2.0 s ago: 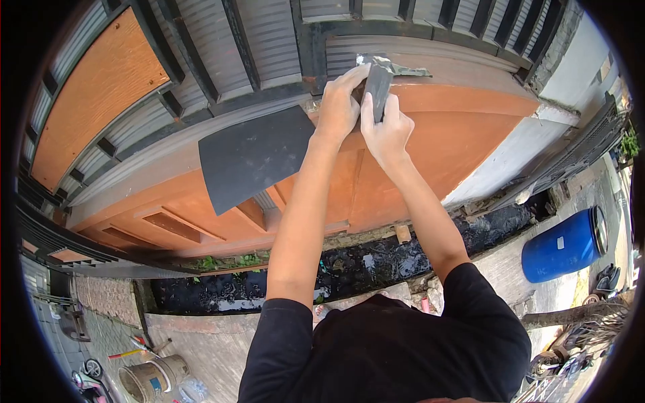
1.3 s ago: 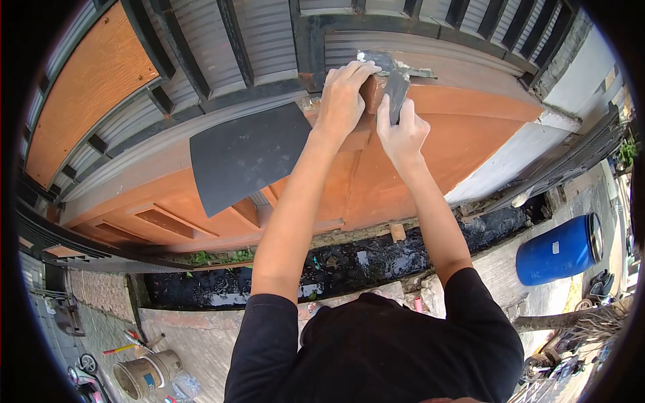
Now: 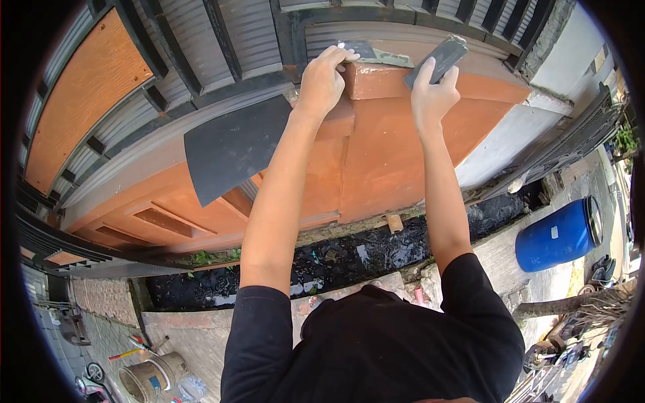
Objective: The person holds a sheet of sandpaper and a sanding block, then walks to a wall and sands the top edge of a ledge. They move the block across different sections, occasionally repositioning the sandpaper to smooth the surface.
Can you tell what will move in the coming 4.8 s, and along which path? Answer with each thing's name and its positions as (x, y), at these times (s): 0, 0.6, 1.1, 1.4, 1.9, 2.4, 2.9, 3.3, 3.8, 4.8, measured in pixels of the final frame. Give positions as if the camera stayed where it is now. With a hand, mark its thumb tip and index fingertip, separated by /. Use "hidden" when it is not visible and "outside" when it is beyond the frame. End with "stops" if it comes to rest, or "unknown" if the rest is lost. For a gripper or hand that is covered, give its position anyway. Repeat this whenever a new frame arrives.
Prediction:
dark grey sandpaper-wrapped sanding block: (437, 60) (392, 94) (452, 67) (419, 74) (429, 74) (394, 93) (415, 65) (389, 87) (395, 86) (398, 100)
left hand: (337, 69)/(356, 59) (350, 45)/(354, 57) stops
right hand: (415, 63)/(422, 75) (383, 101)/(391, 108) (439, 67)/(455, 66) (406, 80)/(440, 67) (419, 74)/(453, 68) (391, 95)/(421, 81) (403, 69)/(435, 56) (378, 96)/(402, 76) (392, 87)/(411, 69) (390, 104)/(419, 89)

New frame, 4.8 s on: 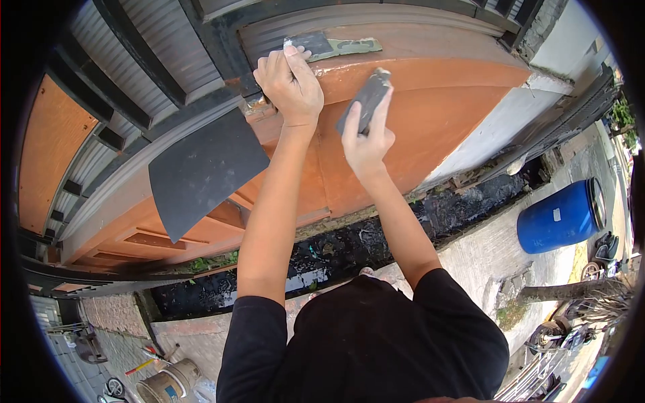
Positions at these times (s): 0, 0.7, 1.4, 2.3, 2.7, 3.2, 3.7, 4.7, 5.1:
dark grey sandpaper-wrapped sanding block: (366, 102) (446, 59) (364, 79) (359, 68) (340, 83) (319, 110) (316, 84) (404, 47) (438, 74)
left hand: (290, 49)/(308, 54) (292, 51)/(309, 57) (290, 48)/(308, 54) (286, 48)/(308, 56) (288, 39)/(308, 54) (268, 44)/(303, 53) (266, 51)/(304, 58) (299, 53)/(304, 58) (315, 55)/(308, 52)
right hand: (357, 107)/(391, 86) (432, 60)/(470, 54) (354, 83)/(391, 60) (347, 76)/(382, 50) (331, 92)/(352, 64) (319, 113)/(321, 89) (313, 91)/(321, 62) (380, 63)/(417, 41) (430, 73)/(465, 64)

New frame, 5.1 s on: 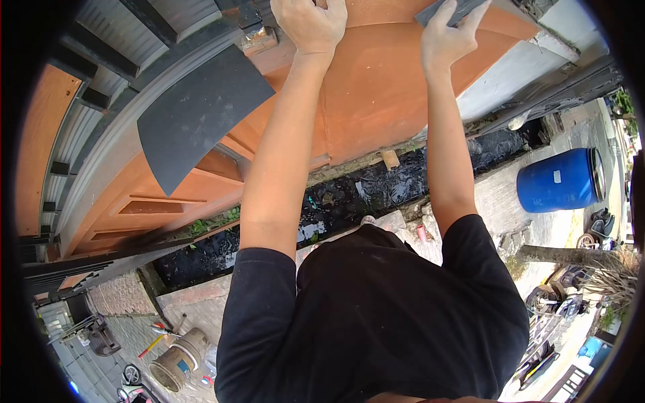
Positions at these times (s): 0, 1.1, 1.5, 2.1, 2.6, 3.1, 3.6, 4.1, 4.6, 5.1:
dark grey sandpaper-wrapped sanding block: (451, 9) (447, 3) outside (364, 24) (419, 14) (489, 13) (488, 2) (461, 0) (396, 19) (401, 33)
right hand: (444, 7)/(479, 4) (424, 3)/outside outside (352, 33)/(386, 4) (411, 15)/(453, 8) (487, 9)/(514, 14) (480, 0)/(505, 2) outside (383, 24)/(421, 8) (393, 39)/(420, 20)

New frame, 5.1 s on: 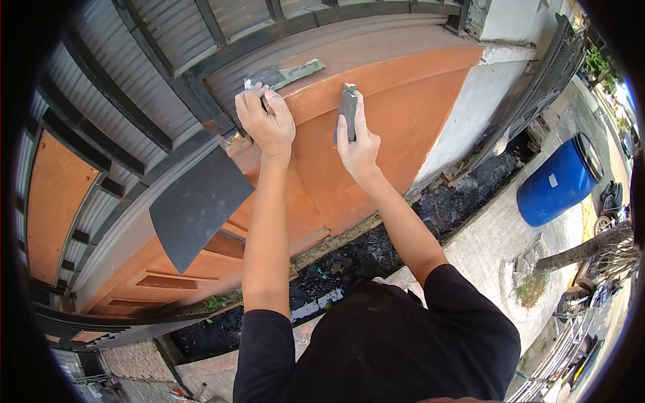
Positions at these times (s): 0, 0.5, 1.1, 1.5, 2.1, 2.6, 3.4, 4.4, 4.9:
dark grey sandpaper-wrapped sanding block: (347, 114) (385, 42) (351, 49) (397, 49) (394, 103) (392, 81) (409, 78) (418, 58) (402, 66)
left hand: (270, 93)/(266, 91) (273, 92)/(263, 88) (281, 84)/(269, 81) (284, 85)/(284, 75) (289, 83)/(294, 76) (288, 85)/(292, 83) stops
right hand: (342, 121)/(360, 95) (385, 40)/(399, 16) (358, 53)/(352, 38) (405, 43)/(408, 21) (407, 99)/(401, 83) (385, 91)/(404, 78) (406, 88)/(422, 80) (411, 63)/(431, 51) (396, 71)/(410, 57)

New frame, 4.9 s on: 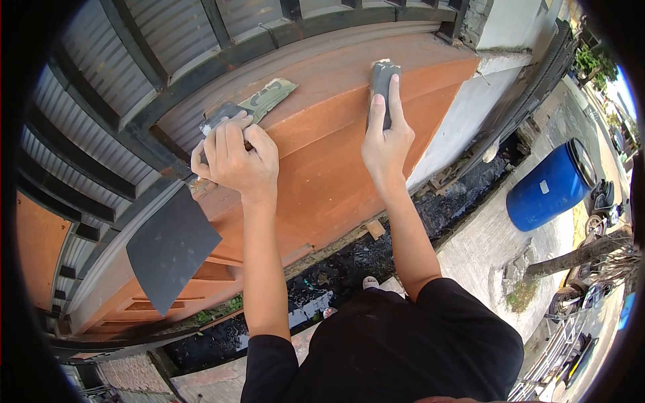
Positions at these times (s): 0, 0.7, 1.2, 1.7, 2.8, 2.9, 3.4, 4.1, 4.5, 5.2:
dark grey sandpaper-wrapped sanding block: (383, 92) (381, 83) (332, 124) (368, 78) (430, 63) (408, 82) (403, 96) (451, 59) (442, 74) (472, 62)
right hand: (375, 99)/(393, 78) (373, 89)/(396, 68) (324, 135)/(347, 100) (358, 86)/(380, 65) (418, 70)/(434, 59) (404, 86)/(422, 69) (402, 106)/(418, 83) (439, 68)/(454, 56) (433, 81)/(451, 69) (463, 66)/(477, 60)

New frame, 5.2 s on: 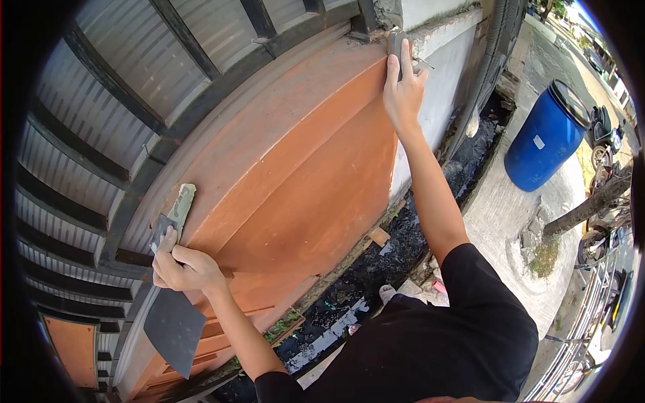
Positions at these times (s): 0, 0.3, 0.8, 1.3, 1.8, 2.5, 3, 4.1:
dark grey sandpaper-wrapped sanding block: (397, 53) (396, 54) (384, 64) (351, 109) (369, 72) (406, 44) hidden hidden
putty knife with green handle: (174, 218) (174, 218) (174, 218) (183, 201) (206, 181) (236, 138) (240, 132) hidden
left hand: (169, 248)/(172, 231) (168, 246)/(171, 230) (171, 244)/(172, 232) (211, 206)/(206, 206) (209, 216)/(210, 195) (247, 167)/(247, 154) (240, 161)/(244, 155) (247, 154)/(242, 147)
right hand: (386, 64)/(403, 47) (391, 59)/(404, 43) (375, 77)/(388, 55) (346, 121)/(361, 91) (360, 86)/(377, 62) (402, 53)/(413, 39) (389, 73)/(402, 57) (371, 84)/(390, 62)

